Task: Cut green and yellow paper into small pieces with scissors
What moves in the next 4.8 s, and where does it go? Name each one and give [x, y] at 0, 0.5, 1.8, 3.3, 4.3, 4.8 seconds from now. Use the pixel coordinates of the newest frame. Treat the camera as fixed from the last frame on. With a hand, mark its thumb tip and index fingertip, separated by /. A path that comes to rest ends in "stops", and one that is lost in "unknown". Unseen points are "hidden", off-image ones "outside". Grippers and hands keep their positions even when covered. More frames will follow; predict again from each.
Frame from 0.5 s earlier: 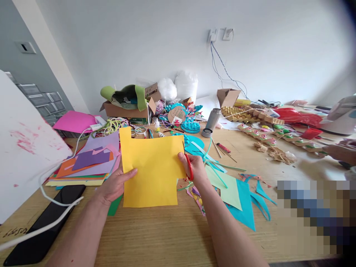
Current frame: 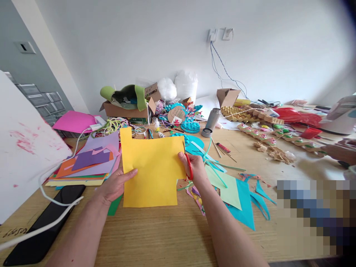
left hand: [139, 170]/[134, 153] [138, 170]/[135, 153] [138, 170]/[138, 156] [139, 171]/[138, 156] [139, 171]/[141, 158] [137, 171]/[141, 159]

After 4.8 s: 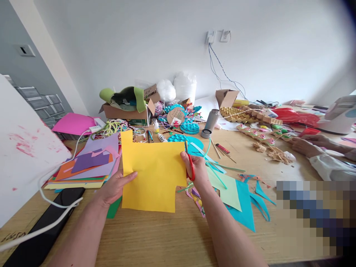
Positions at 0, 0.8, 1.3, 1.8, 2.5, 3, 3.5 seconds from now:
yellow paper sheet: [151, 175] [140, 158] stops
red-handled scissors: [190, 162] [186, 164] [197, 157] [181, 164] [181, 166] [187, 158] [181, 171]
thin yellow paper strip: hidden [177, 179] [177, 179] [177, 179] hidden hidden [170, 164]
left hand: [137, 172]/[140, 161] [129, 164]/[131, 156] stops
right hand: [179, 153]/[184, 168] [187, 148]/[182, 165] [186, 153]/[186, 161] [179, 165]/[182, 167] [181, 168]/[183, 168] [180, 161]/[183, 165] [181, 174]/[182, 177]

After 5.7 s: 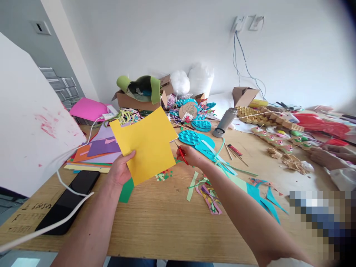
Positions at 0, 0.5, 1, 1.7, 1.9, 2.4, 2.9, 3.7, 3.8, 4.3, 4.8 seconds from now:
yellow paper sheet: [145, 146] [146, 147] [146, 147] [151, 149] [152, 152] [160, 159] [166, 158] [166, 160] [164, 158] [155, 149] [154, 148]
red-handled scissors: [181, 152] [188, 152] [182, 151] [203, 163] [220, 174] [203, 150] [201, 155] [203, 158] [203, 158] [193, 167] [191, 168]
left hand: [137, 152]/[139, 143] [137, 153]/[139, 144] [138, 153]/[140, 144] [140, 153]/[141, 146] [143, 155]/[145, 148] [148, 158]/[146, 146] [151, 161]/[154, 156] [151, 161]/[155, 156] [150, 160]/[153, 152] [143, 153]/[145, 148] [143, 153]/[145, 149]
right hand: [179, 158]/[178, 156] [181, 159]/[182, 155] [179, 160]/[180, 156] [198, 171]/[198, 167] [214, 181]/[219, 180] [191, 149]/[191, 152] [189, 153]/[194, 155] [192, 155]/[194, 159] [194, 153]/[194, 158] [185, 158]/[185, 171] [182, 160]/[183, 174]

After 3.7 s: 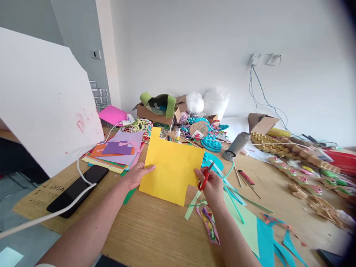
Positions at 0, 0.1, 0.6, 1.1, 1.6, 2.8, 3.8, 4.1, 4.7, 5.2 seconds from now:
yellow paper sheet: [170, 169] [168, 167] [161, 157] [160, 156] [161, 157] [163, 158] [163, 159] stops
red-handled scissors: [206, 175] [206, 175] [195, 182] [193, 183] [193, 182] stops
left hand: [156, 167]/[160, 164] [155, 165]/[159, 160] [150, 158]/[152, 154] [149, 158]/[152, 156] [152, 160]/[153, 157] [153, 160]/[154, 157] [153, 161]/[155, 156] [153, 161]/[155, 155] [153, 161]/[155, 157] [155, 162]/[156, 157]
right hand: [195, 169]/[198, 174] [197, 168]/[198, 173] [188, 171]/[186, 185] [185, 172]/[184, 187] [186, 171]/[185, 186] [187, 171]/[186, 186] stops

